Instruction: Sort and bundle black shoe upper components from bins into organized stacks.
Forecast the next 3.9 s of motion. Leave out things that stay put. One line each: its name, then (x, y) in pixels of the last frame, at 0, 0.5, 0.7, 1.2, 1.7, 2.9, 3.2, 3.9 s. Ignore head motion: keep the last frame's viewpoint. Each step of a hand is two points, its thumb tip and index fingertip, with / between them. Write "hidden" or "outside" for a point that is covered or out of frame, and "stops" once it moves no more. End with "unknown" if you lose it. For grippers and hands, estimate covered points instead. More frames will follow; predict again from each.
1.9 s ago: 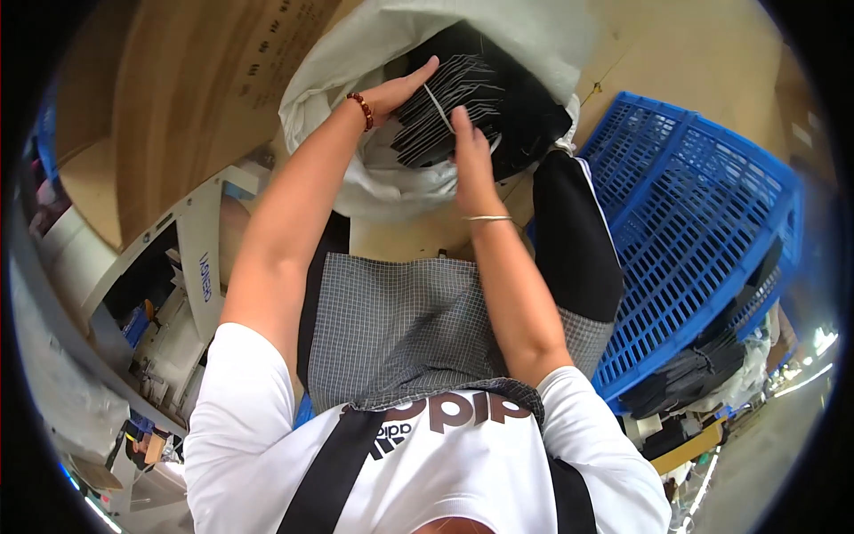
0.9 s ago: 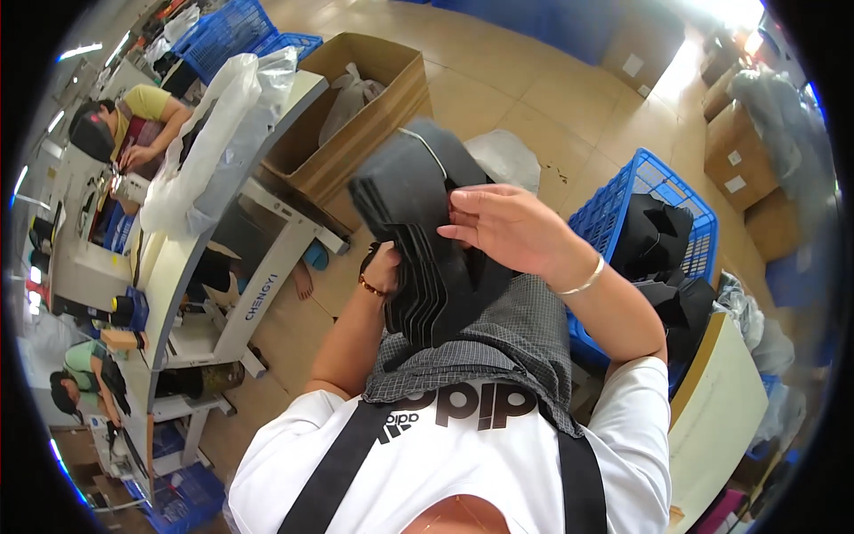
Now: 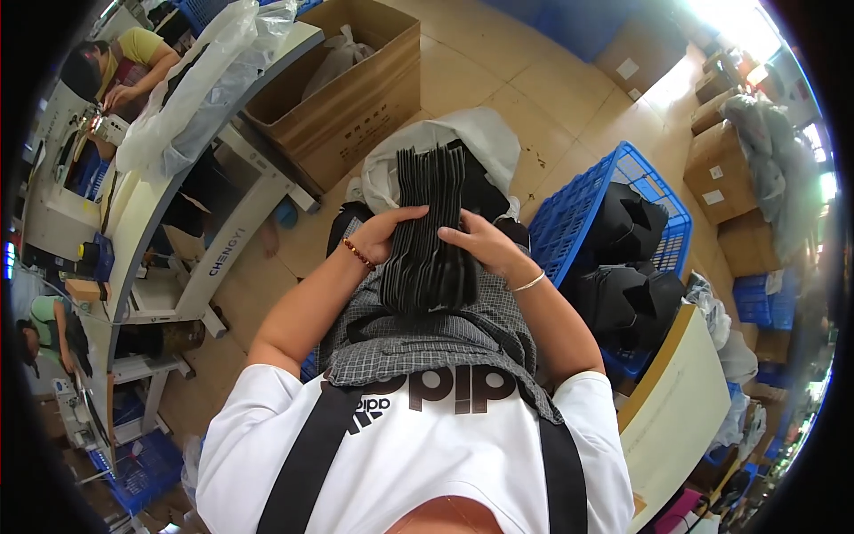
banded bundle of black shoe uppers: (430, 230) (420, 242) (420, 249) (431, 233) (434, 232) (427, 229) (417, 220) (408, 234)
left hand: (425, 207)/(437, 213) (421, 262)/(424, 242) (416, 289)/(425, 261) (398, 218)/(427, 226) (409, 206)/(436, 214) (389, 221)/(424, 212) (408, 262)/(437, 228) (398, 278)/(433, 247)
right hand: (439, 231)/(439, 216) (428, 264)/(426, 236) (425, 291)/(427, 248) (432, 253)/(435, 225) (429, 267)/(451, 225) (443, 242)/(462, 212) (464, 257)/(497, 189) (459, 235)/(468, 198)

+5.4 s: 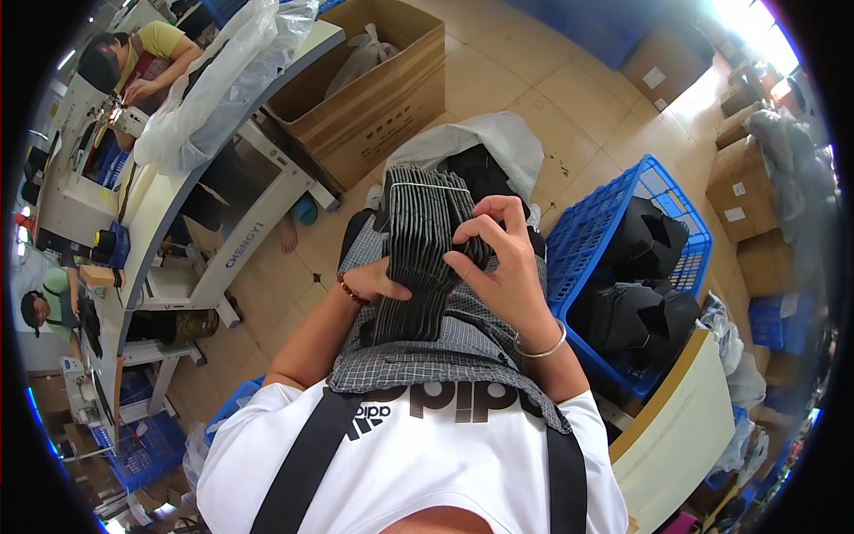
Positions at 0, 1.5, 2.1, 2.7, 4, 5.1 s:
banded bundle of black shoe uppers: (422, 248) (423, 251) (423, 253) (423, 249) (418, 223) (569, 202)
left hand: (409, 299)/(445, 266) (411, 306)/(444, 265) (414, 304)/(443, 268) (417, 307)/(446, 263) (417, 262)/(434, 230) (559, 239)/(562, 217)
right hand: (456, 258)/(465, 240) (453, 260)/(461, 248) (449, 257)/(460, 247) (451, 254)/(457, 244) (458, 243)/(512, 189) (550, 250)/(566, 209)

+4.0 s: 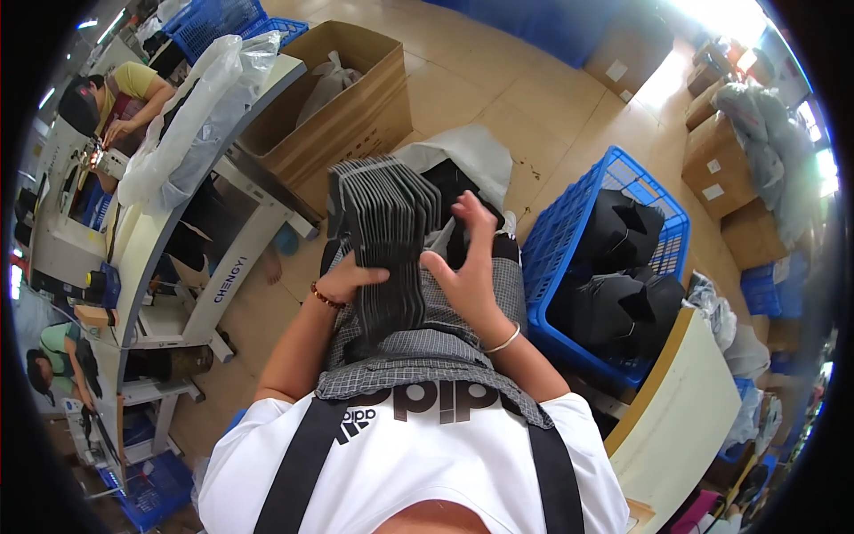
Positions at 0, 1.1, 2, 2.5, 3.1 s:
banded bundle of black shoe uppers: (384, 240) (524, 202) (494, 250) (625, 156) (622, 213)
left hand: (387, 277)/(402, 245) (521, 240)/(524, 219) (510, 241)/(473, 217) (461, 199)/(464, 188) (378, 274)/(375, 266)
right hand: (420, 255)/(466, 197) (513, 251)/(526, 210) (531, 252)/(477, 233) (624, 174)/(601, 161) (627, 240)/(629, 234)

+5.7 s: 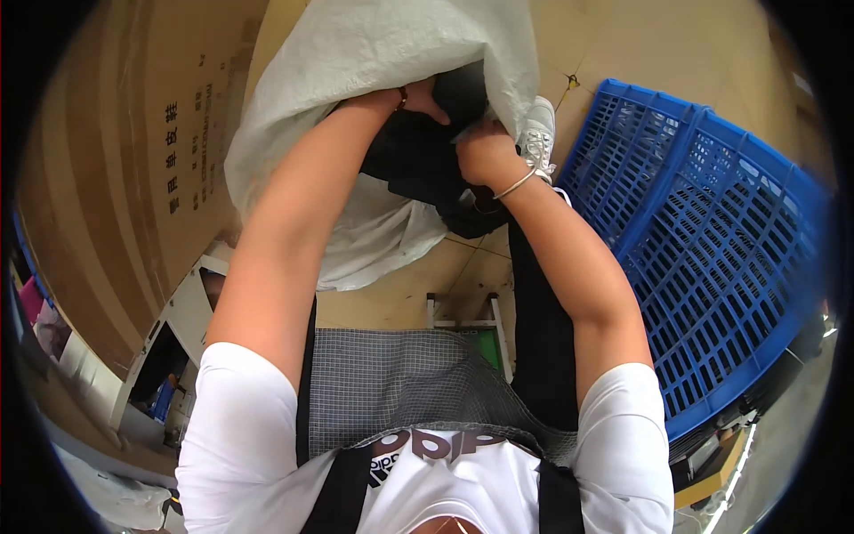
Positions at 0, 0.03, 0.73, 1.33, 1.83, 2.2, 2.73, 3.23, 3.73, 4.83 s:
banded bundle of black shoe uppers: (427, 133) (428, 134) (382, 97) (308, 381) (395, 531) outside outside outside outside outside
left hand: (454, 105)/(447, 71) (455, 105)/(448, 72) (386, 27)/(393, 12) (227, 395)/(337, 336) (356, 531)/(393, 512) outside outside/(407, 511) outside/(385, 502) outside outside/(352, 528)
right hand: (466, 154)/(470, 145) (467, 158)/(470, 152) (485, 86)/(483, 84) (330, 364)/(335, 326) outside/(392, 520) outside outside/(421, 530) outside outside outside

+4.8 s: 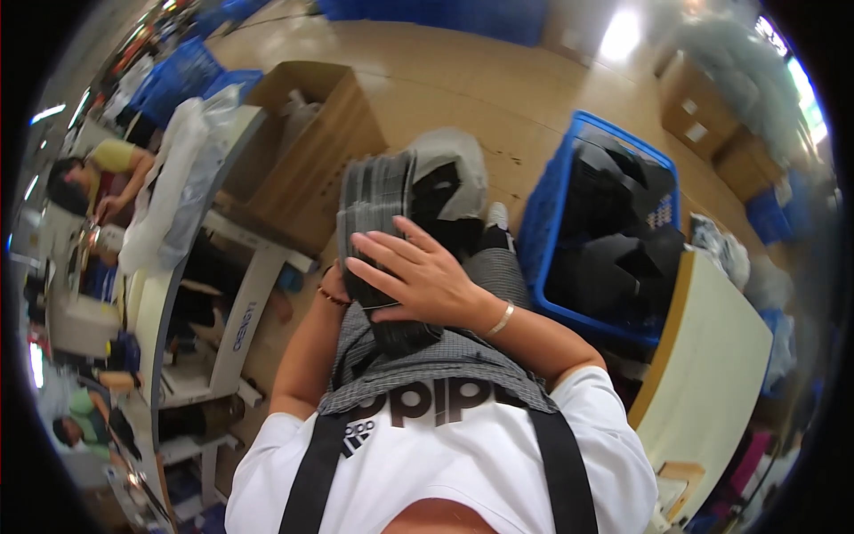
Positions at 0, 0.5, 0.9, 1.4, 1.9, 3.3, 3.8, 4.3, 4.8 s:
banded bundle of black shoe uppers: (383, 247) (358, 239) (366, 261) (359, 266) stops
left hand: (360, 254)/(377, 229) (360, 262)/(380, 247) (345, 318)/(373, 269) (342, 327)/(375, 280) (338, 314)/(368, 274) (339, 324)/(372, 279) (336, 317)/(369, 280) (326, 320)/(369, 266) (332, 318)/(371, 270)
right hand: (385, 317)/(355, 262) (380, 326)/(365, 285) (418, 291)/(402, 266) (401, 304)/(392, 273) (412, 287)/(400, 270) (401, 312)/(402, 295) (396, 316)/(391, 303) (393, 327)/(383, 307) (393, 324)/(388, 310)

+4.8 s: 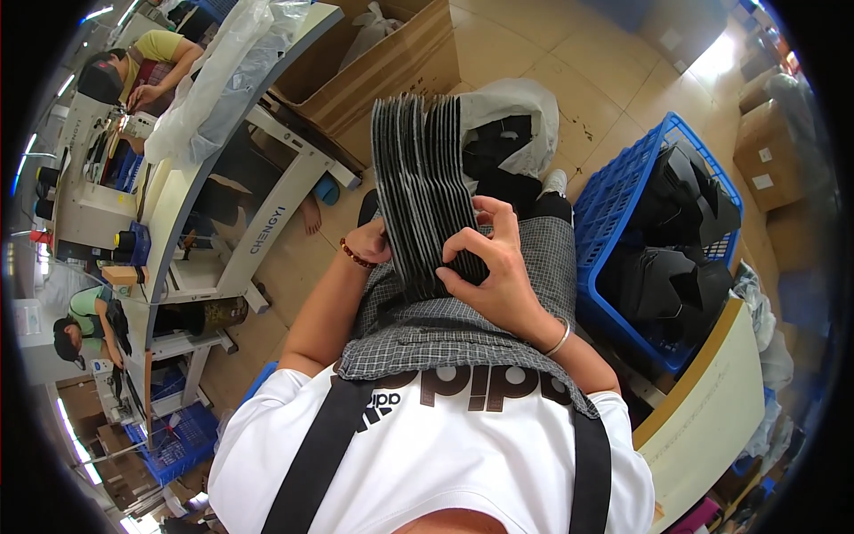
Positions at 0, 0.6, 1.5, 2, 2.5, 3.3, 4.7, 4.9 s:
banded bundle of black shoe uppers: (424, 196) (431, 196) (434, 195) (434, 197) (437, 196) (422, 196) (729, 191) (712, 188)
left hand: (377, 245)/(432, 203) (390, 240)/(437, 212) (390, 249)/(440, 215) (391, 251)/(441, 215) (396, 253)/(446, 216) (378, 193)/(405, 178) (399, 215)/(403, 205) (377, 219)/(383, 213)
right hand: (451, 273)/(453, 257) (448, 271)/(462, 257) (450, 278)/(468, 253) (451, 277)/(469, 252) (441, 279)/(467, 248) (455, 243)/(493, 184) (746, 210)/(732, 190) (729, 197)/(710, 189)

